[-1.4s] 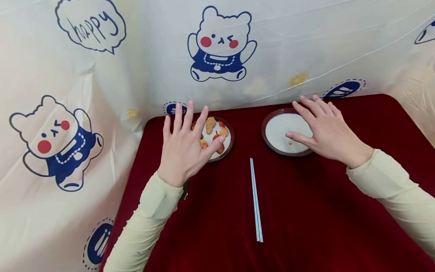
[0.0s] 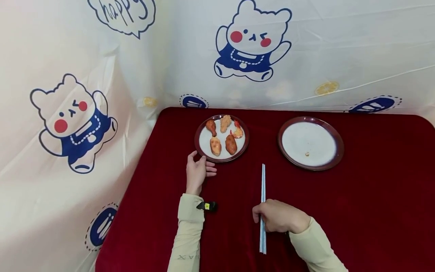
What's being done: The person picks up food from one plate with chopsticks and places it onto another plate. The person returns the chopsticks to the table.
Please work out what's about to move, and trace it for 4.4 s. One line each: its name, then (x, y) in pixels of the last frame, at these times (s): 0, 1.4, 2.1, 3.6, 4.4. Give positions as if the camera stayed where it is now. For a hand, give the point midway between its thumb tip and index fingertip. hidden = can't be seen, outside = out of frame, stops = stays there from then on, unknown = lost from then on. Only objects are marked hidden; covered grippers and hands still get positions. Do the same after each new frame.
pair of light blue chopsticks: (263, 209) (265, 204) (281, 179) (282, 183) (290, 187)
right hand: (256, 226) (259, 220) (270, 182) stops

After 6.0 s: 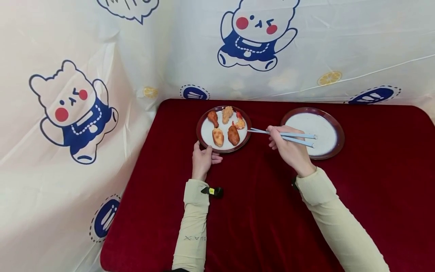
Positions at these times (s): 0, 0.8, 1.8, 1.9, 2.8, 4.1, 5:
pair of light blue chopsticks: (281, 135) (265, 123) (258, 121) (258, 121) (261, 124) (264, 125) (310, 124)
shrimp with red tail: (240, 122) (240, 122) (240, 122) (240, 122) (241, 123) (242, 123) (278, 116)
right hand: (261, 130) (248, 119) (242, 119) (242, 120) (248, 125) (250, 125) (292, 118)

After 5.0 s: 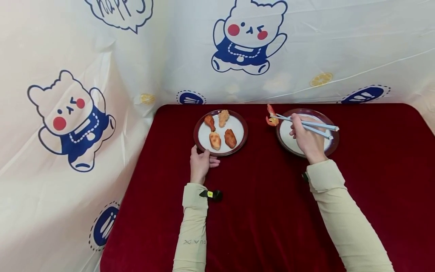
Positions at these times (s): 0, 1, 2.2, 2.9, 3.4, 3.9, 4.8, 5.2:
pair of light blue chopsticks: (303, 125) (325, 128) (320, 127) (321, 126) (318, 124) (304, 125) (254, 126) (252, 124)
shrimp with red tail: (272, 118) (295, 124) stops
right hand: (286, 119) (310, 120) (306, 119) (306, 118) (302, 116) (288, 118) (240, 118) (237, 118)

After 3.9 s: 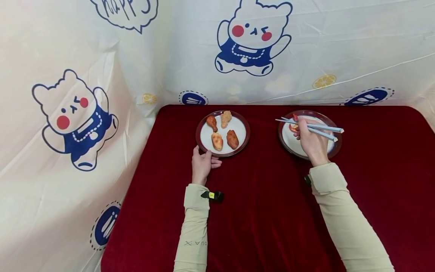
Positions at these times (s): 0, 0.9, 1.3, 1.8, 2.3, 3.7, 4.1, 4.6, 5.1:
pair of light blue chopsticks: (307, 127) (257, 127) (255, 125) (252, 126) (248, 124) (263, 128) (264, 127) stops
pale breaded chicken drumette: (226, 119) (226, 119) (226, 119) (226, 119) (225, 118) (237, 121) stops
right hand: (291, 120) (243, 119) (240, 119) (238, 119) (234, 119) (250, 121) (250, 122) (251, 122) (254, 123)

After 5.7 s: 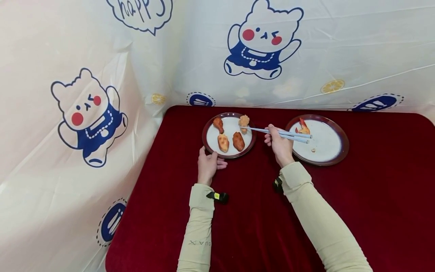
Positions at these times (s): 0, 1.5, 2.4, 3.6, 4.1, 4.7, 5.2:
pair of light blue chopsticks: (275, 133) (286, 133) (325, 136) (369, 147) (366, 150) stops
pale breaded chicken drumette: (244, 123) (251, 117) (285, 111) (327, 119) (326, 125) (323, 130) (324, 128)
right hand: (262, 127) (273, 125) (313, 124) (356, 134) (354, 138) (349, 141) (347, 137)

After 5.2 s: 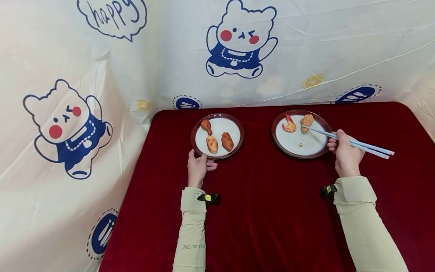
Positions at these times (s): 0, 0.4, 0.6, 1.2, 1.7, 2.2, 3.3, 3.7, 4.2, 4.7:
pair of light blue chopsticks: (345, 141) (344, 139) (344, 139) (345, 139) (345, 138) (344, 138) (348, 136) (354, 135) (338, 133) (303, 129)
right hand: (330, 130) (327, 129) (327, 129) (330, 130) (328, 130) (328, 131) (332, 126) (334, 125) (318, 123) (286, 123)

